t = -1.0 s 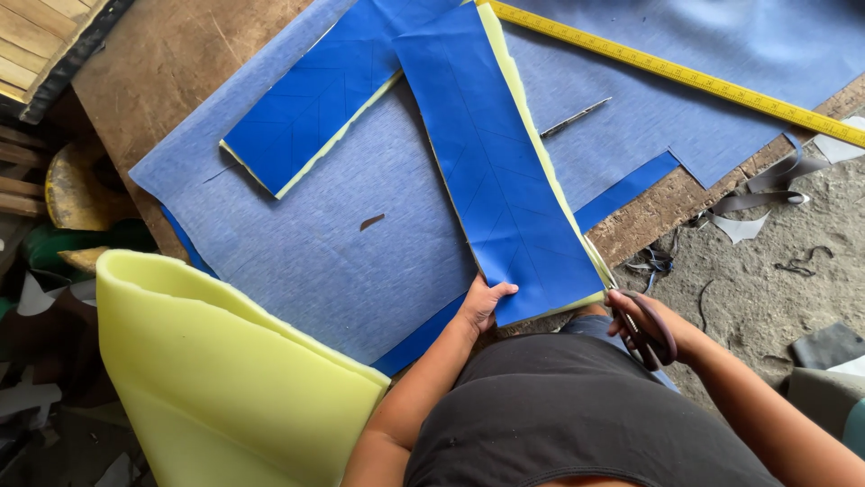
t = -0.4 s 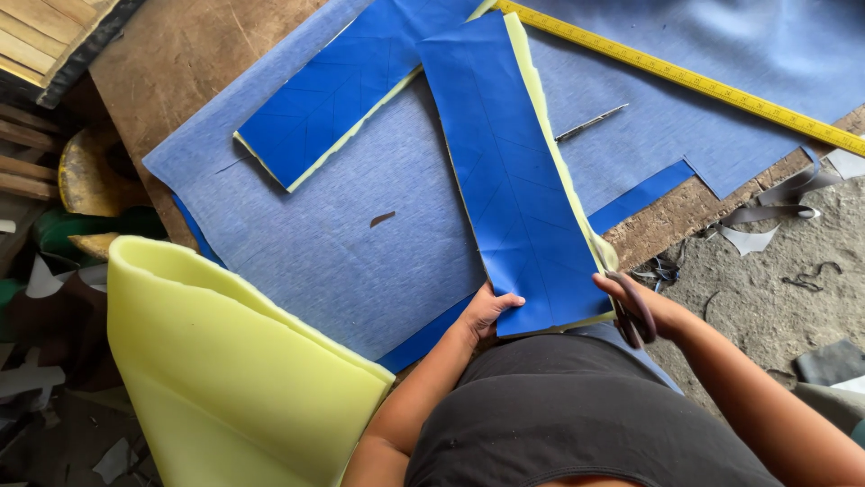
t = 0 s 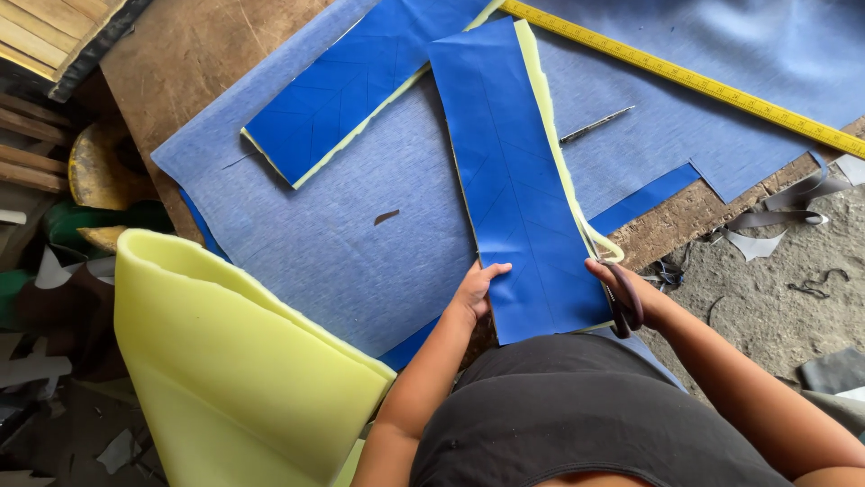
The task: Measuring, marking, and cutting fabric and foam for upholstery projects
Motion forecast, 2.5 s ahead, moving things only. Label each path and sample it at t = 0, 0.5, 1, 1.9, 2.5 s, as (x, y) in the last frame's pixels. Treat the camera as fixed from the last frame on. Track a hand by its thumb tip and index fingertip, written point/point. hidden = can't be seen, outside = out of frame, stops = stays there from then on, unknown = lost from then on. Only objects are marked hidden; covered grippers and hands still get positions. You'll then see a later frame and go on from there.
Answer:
blue vinyl panel with foam backing: (514, 184) (515, 190) (514, 192) (512, 194) (508, 210)
large scissors with dark handles: (615, 284) (601, 257) (593, 227) (581, 209) (565, 188)
left hand: (513, 272)/(501, 255) (512, 271)/(499, 251) (515, 276)/(503, 254) (494, 248)/(484, 236) (494, 261)/(491, 243)
right hand: (590, 257)/(595, 278) (571, 229)/(574, 251) (557, 205)/(567, 228) (547, 188)/(560, 213) (534, 168)/(551, 174)

